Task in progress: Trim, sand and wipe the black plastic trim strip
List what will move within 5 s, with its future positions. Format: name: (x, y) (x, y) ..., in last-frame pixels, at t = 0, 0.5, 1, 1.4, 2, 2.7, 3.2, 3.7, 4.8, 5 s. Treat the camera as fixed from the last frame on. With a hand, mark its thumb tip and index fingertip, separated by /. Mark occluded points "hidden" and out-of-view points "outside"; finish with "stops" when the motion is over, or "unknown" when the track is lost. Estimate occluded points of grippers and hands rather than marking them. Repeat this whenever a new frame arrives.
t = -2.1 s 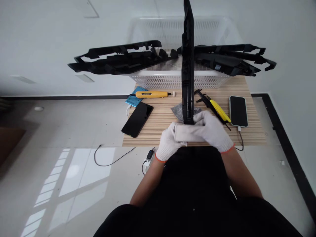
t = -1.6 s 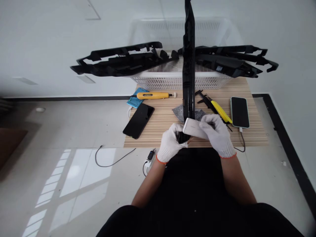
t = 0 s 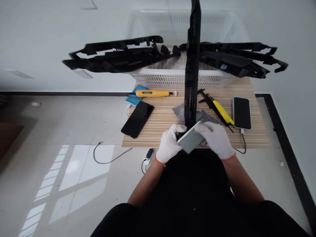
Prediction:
long black plastic trim strip: (192, 71) (190, 71) (188, 70) (185, 70) (192, 72) (187, 72) (186, 73) (187, 71) stops
white and gray sanding block: (192, 138) (210, 121) (205, 120) (204, 118) (196, 124) (210, 106) (204, 109) (195, 120) stops
right hand: (193, 126)/(197, 134) (217, 127)/(216, 122) (205, 118)/(218, 129) (206, 116)/(221, 128) (203, 111)/(216, 121) (211, 104)/(220, 116) (212, 106)/(221, 116) (210, 108)/(220, 117) unknown

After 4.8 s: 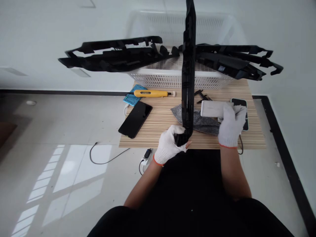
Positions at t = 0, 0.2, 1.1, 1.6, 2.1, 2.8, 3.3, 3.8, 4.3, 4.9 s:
long black plastic trim strip: (188, 71) (187, 71) (191, 71) (192, 71) (190, 68) (187, 71) (186, 71) (186, 71) (182, 72) (180, 72)
white and gray sanding block: (193, 122) (193, 122) (186, 125) (182, 126) (182, 126) (182, 126) (183, 126) (182, 128) stops
black smartphone: (135, 119) (135, 119) (135, 119) (135, 119) (135, 119) (135, 119) (135, 119) (135, 119) (139, 120) (141, 121)
left hand: (190, 141)/(182, 134) (189, 141)/(180, 133) (191, 145)/(186, 131) (145, 120)/(135, 110) (165, 132)/(154, 114) (151, 122)/(142, 111) (145, 119)/(138, 111) (183, 144)/(185, 130) (132, 124)/(120, 113) (144, 138)/(128, 129)

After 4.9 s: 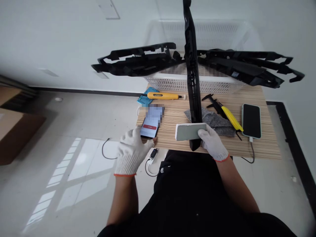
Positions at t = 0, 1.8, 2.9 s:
long black plastic trim strip: (193, 76) (200, 75) (202, 76)
white and gray sanding block: (191, 132) (203, 145) (227, 115)
left hand: (153, 137)/(140, 128) (193, 143)/(192, 134) (192, 146)/(192, 134)
right hand: (197, 129)/(194, 131) (208, 137)/(207, 137) (227, 120)/(228, 115)

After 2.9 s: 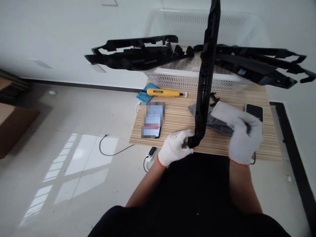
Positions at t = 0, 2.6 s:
long black plastic trim strip: (206, 74) (200, 115)
white and gray sanding block: (230, 115) (219, 115)
left hand: (193, 147)/(193, 134) (119, 160)/(122, 161)
right hand: (230, 120)/(231, 116) (219, 134)/(224, 125)

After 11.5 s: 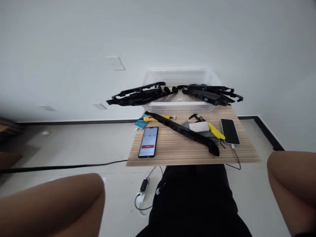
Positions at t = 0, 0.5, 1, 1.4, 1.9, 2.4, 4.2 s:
long black plastic trim strip: (183, 130) (183, 130) (183, 130) (174, 132) (134, 132) (170, 93) (151, 131)
yellow rotary tool: (157, 118) (157, 118) (157, 118) (157, 118) (157, 118) (157, 118) (35, 173)

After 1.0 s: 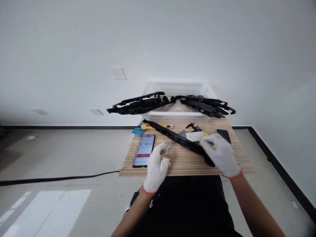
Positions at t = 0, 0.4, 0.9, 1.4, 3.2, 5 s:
long black plastic trim strip: (179, 139) (172, 140) (132, 140) (169, 103) (149, 139) (134, 134)
yellow rotary tool: (155, 126) (155, 126) (155, 126) (155, 126) (23, 185) (98, 148)
left hand: (166, 153)/(166, 143) (176, 155)/(179, 151) (193, 167)/(189, 147) (173, 145)/(171, 146) (37, 204)/(36, 202) (97, 164)/(92, 153)
right hand: (200, 142)/(201, 139) (195, 150)/(194, 142) (191, 162)/(188, 155) (194, 149)/(192, 148) (190, 163)/(193, 157) (136, 142)/(149, 135)

